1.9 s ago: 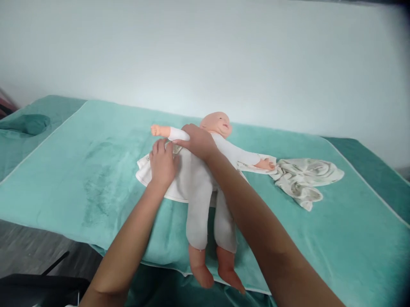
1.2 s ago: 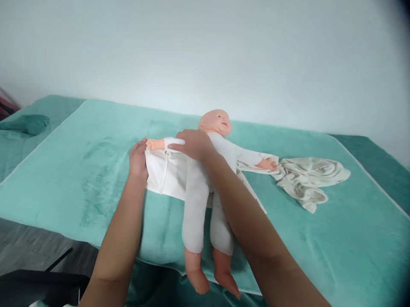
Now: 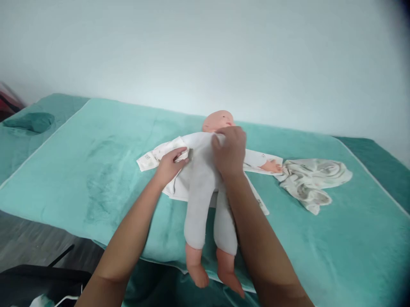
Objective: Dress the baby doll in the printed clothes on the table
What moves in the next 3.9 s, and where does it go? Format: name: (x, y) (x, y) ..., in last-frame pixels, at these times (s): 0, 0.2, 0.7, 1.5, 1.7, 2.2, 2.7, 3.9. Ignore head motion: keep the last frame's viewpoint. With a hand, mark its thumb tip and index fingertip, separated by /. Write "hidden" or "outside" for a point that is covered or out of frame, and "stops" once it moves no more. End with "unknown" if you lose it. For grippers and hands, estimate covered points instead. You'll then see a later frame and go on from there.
baby doll: (211, 172) (211, 172) (211, 172) (211, 172) (213, 174) (213, 174) (221, 174) (213, 175)
printed baby shirt: (206, 169) (212, 169) (214, 168) (216, 172) (214, 171) (212, 171) (225, 171) (215, 171)
left hand: (187, 159)/(188, 151) (184, 153)/(187, 153) (200, 129)/(202, 134) (207, 149)/(209, 146) (216, 148)/(217, 141) (183, 148)/(192, 140) (224, 127)/(223, 132) (202, 193)/(206, 191)
right hand: (216, 139)/(213, 135) (239, 151)/(237, 153) (232, 155)/(231, 146) (245, 155)/(240, 151) (260, 156)/(256, 150) (266, 154)/(270, 150) (271, 150)/(274, 148) (230, 160)/(233, 158)

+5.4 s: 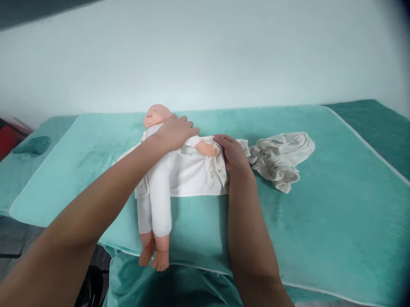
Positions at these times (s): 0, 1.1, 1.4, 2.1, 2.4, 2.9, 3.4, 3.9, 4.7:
printed baby shirt: hidden (171, 156) (165, 161) (166, 166) (166, 165) (166, 163) (166, 157) stops
left hand: (189, 141)/(190, 141) (172, 122)/(173, 124) (169, 134)/(166, 133) (157, 158)/(157, 148) (164, 139)/(164, 129) (140, 155)/(143, 151) (146, 154)/(147, 142) (129, 155)/(126, 144) (121, 163)/(126, 154)

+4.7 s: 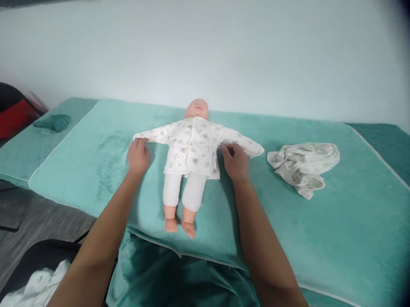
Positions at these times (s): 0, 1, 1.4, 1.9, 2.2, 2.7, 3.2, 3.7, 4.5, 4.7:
left hand: (144, 149)/(149, 140) (173, 175)/(173, 161) (165, 172)/(169, 166) (171, 177)/(172, 166) (167, 170)/(170, 167) (167, 170)/(170, 168) (167, 169)/(169, 165) (173, 177)/(171, 166) (174, 163)/(172, 157) (166, 163)/(168, 163)
right hand: (222, 146)/(223, 150) (208, 182)/(212, 172) (220, 174)/(220, 182) (226, 176)/(228, 167) (209, 181)/(212, 170) (214, 180)/(211, 175) (217, 171)/(216, 170) (206, 186)/(211, 169) (208, 167)/(212, 159) (216, 169)/(214, 167)

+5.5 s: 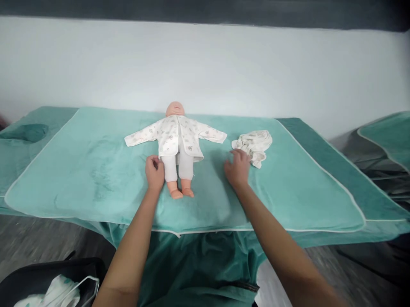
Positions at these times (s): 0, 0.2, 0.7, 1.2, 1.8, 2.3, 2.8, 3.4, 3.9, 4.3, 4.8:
printed baby pants: (253, 145) (254, 146) (229, 158) (161, 178) (116, 207) hidden (144, 250) (169, 228) (168, 219) (181, 210) (185, 207)
left hand: (159, 162)/(158, 159) (158, 162)/(157, 161) (164, 168)/(164, 171) (164, 172)/(163, 164) (70, 146)/(101, 134) (82, 172)/(83, 163) (163, 203)/(160, 185) (178, 197)/(179, 180) (169, 199)/(173, 181) (180, 187)/(179, 183) (192, 187)/(189, 184)
right hand: (227, 161)/(228, 153) (250, 161)/(259, 157) (220, 153)/(223, 160) (163, 170)/(163, 163) (153, 170)/(159, 154) (121, 209)/(135, 189) (155, 168)/(170, 162) (174, 147)/(167, 157) unknown

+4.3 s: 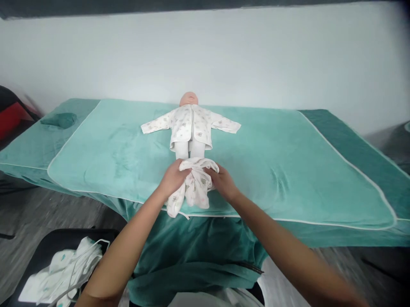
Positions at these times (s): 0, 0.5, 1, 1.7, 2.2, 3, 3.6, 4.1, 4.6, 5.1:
printed baby pants: (192, 184) (194, 182) (194, 169) (197, 154) (192, 158) (191, 155) (192, 156) (196, 155) (197, 158) (198, 170)
left hand: (191, 167)/(190, 165) (203, 168)/(200, 166) (201, 149)/(198, 147) (200, 133)/(199, 131) (188, 139)/(189, 135) (187, 141)/(185, 141) (186, 129)/(184, 132) (192, 132)/(191, 135) (189, 138)/(188, 140) (188, 162)/(183, 159)
right hand: (203, 167)/(200, 165) (208, 162)/(203, 161) (213, 150)/(209, 147) (214, 135)/(212, 137) (206, 141)/(206, 136) (192, 135)/(196, 136) (191, 151)/(192, 150) (193, 142)/(189, 139) (190, 142)/(188, 142) (189, 158)/(190, 159)

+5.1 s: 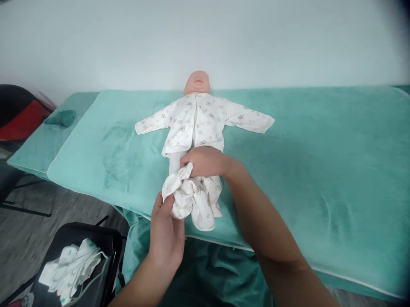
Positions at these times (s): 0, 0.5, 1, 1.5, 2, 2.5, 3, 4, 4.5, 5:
printed baby shirt: (197, 122) (197, 122) (197, 122) (197, 122) (197, 122) (197, 122) (197, 122) (186, 122) (190, 123) (197, 125)
printed baby pants: (193, 195) (189, 200) (190, 201) (190, 195) (189, 194) (188, 183) (185, 185) (188, 184) stops
left hand: (176, 187)/(173, 178) (166, 201)/(164, 197) (168, 202)/(166, 196) (165, 192)/(164, 186) (168, 185)/(167, 180) (162, 157)/(164, 156) (160, 159)/(163, 149) (135, 133)/(140, 135) (160, 147)/(160, 148) (169, 167)/(172, 160)

